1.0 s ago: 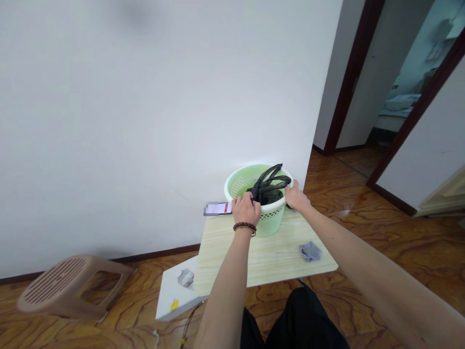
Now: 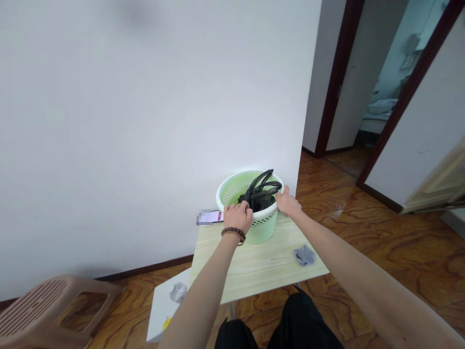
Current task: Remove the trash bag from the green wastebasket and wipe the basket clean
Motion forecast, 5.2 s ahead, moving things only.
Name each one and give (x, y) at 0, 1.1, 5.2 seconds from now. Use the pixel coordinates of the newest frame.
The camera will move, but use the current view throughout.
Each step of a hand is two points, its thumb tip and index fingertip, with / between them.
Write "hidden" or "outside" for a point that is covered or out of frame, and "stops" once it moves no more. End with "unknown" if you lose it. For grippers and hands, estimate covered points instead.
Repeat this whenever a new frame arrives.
black trash bag: (259, 199) (258, 199) (251, 169)
left hand: (248, 209)/(250, 211) (254, 201)/(249, 197) (201, 110)/(209, 124)
right hand: (279, 192)/(286, 187) (260, 193)/(271, 197) (274, 113)/(272, 128)

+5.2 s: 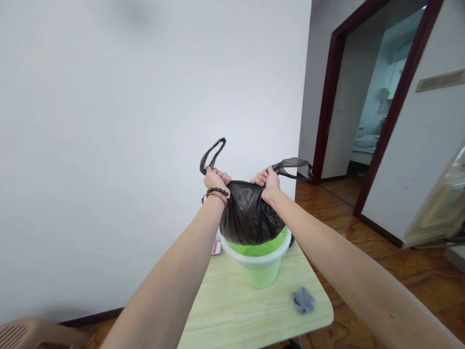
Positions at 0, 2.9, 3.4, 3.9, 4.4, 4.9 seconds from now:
black trash bag: (249, 212) (182, 328) (179, 325) (187, 336) (200, 332) (199, 317)
left hand: (210, 161)/(215, 172) (144, 267)/(153, 277) (130, 245)/(135, 261) (152, 262)/(160, 261) (182, 282)/(190, 279) (161, 288)/(169, 294)
right hand: (270, 163)/(268, 176) (210, 248)/(205, 261) unknown

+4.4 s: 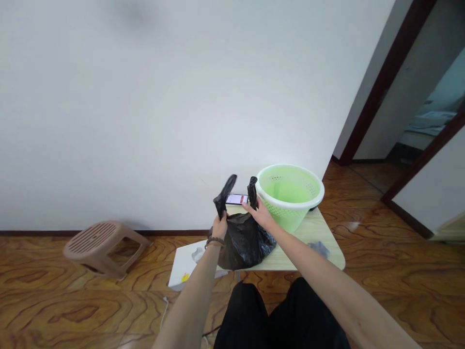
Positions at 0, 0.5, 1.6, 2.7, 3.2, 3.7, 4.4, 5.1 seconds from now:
left hand: (228, 209)/(232, 211) (211, 211)/(218, 216) (230, 206)/(230, 208) unknown
right hand: (246, 205)/(249, 192) (248, 202)/(243, 205) (240, 189)/(241, 196) (227, 181)/(227, 183) (241, 194)/(234, 185) (250, 220)/(250, 216) (252, 225)/(251, 233) (254, 223)/(255, 224)

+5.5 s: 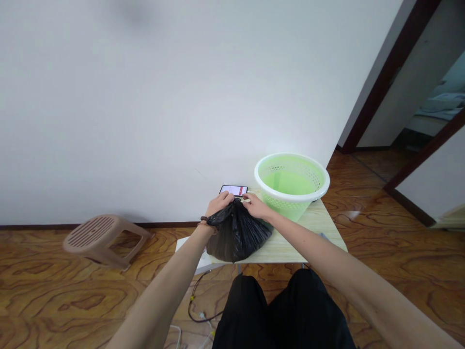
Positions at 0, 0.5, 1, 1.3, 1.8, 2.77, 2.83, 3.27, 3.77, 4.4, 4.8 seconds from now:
left hand: (234, 204)/(234, 205) (232, 202)/(231, 203) (232, 201)/(229, 203) (232, 202)/(228, 205) (228, 205)/(226, 209) (230, 214)/(232, 214) (228, 212)/(231, 212) (225, 206)/(228, 208) unknown
right hand: (244, 202)/(241, 195) (240, 204)/(237, 206) (239, 199)/(237, 197) (236, 197)/(235, 195) (244, 204)/(247, 213) (252, 224)/(254, 222) (248, 221)/(251, 224) (247, 204)/(247, 206) (254, 209)/(256, 209) (249, 208)/(247, 208) (247, 210)/(250, 210)

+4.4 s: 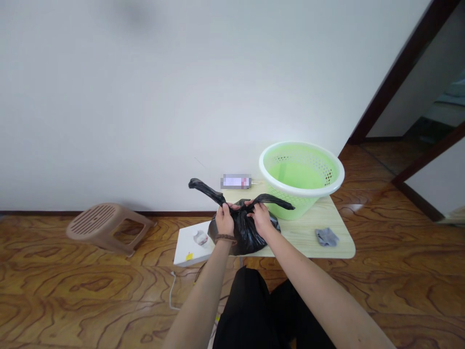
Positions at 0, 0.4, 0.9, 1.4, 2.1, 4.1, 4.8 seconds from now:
left hand: (226, 205)/(233, 207) (229, 201)/(232, 208) (231, 206)/(235, 212) (227, 200)/(231, 204) (231, 205)/(233, 211) (248, 211)/(244, 221) (246, 212)/(244, 216)
right hand: (253, 202)/(250, 202) (251, 204)/(254, 203) (252, 205)/(257, 208) (255, 202)/(255, 201) (255, 197)/(256, 208) (254, 222)/(244, 200) (250, 232)/(257, 236)

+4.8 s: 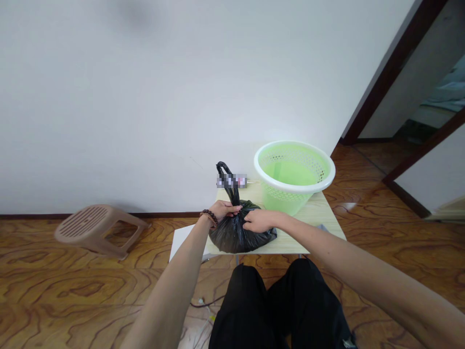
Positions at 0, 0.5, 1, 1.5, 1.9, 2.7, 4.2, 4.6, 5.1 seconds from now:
left hand: (241, 209)/(239, 212) (242, 213)/(242, 211) (234, 211)/(240, 211) (231, 207)/(235, 206) (230, 209)/(229, 207) (224, 204)/(227, 204) (228, 202)/(228, 207) (227, 205)/(227, 208) (226, 206)/(228, 209)
right hand: (244, 227)/(251, 231) (244, 238)/(249, 237) (253, 210)/(247, 206) (241, 204)/(235, 201) (239, 205)/(233, 203) (241, 204)/(241, 205) (239, 203)/(241, 203) (240, 205)/(241, 206) (240, 209)/(240, 207)

